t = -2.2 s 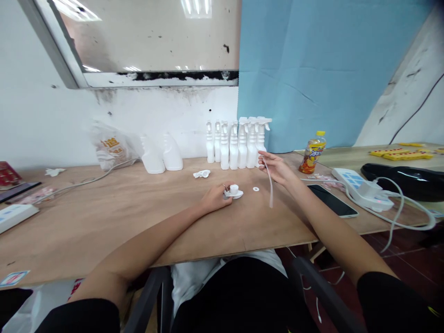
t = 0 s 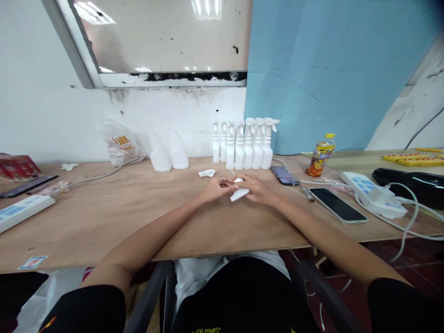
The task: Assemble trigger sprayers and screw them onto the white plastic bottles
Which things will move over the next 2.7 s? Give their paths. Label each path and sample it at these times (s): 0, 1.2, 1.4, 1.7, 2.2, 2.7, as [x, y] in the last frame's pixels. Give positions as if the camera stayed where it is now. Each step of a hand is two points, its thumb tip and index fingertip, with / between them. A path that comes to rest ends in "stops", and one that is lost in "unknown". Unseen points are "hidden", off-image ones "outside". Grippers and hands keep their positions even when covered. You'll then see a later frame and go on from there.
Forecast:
white trigger sprayer head: [239, 191] [295, 149] [295, 151] [266, 161] [252, 175] [252, 175]
white plastic bottle: [179, 152] [196, 168] [196, 170] [207, 177] [213, 184] [212, 183]
left hand: [238, 187]/[235, 185] [206, 178]/[210, 158] [205, 178]/[209, 159] [214, 188]/[223, 169] [219, 196]/[232, 178] [220, 197]/[232, 178]
right hand: [243, 192]/[230, 186] [296, 146]/[290, 152] [295, 147]/[289, 153] [264, 161]/[263, 163] [245, 180]/[248, 173] [244, 181]/[249, 172]

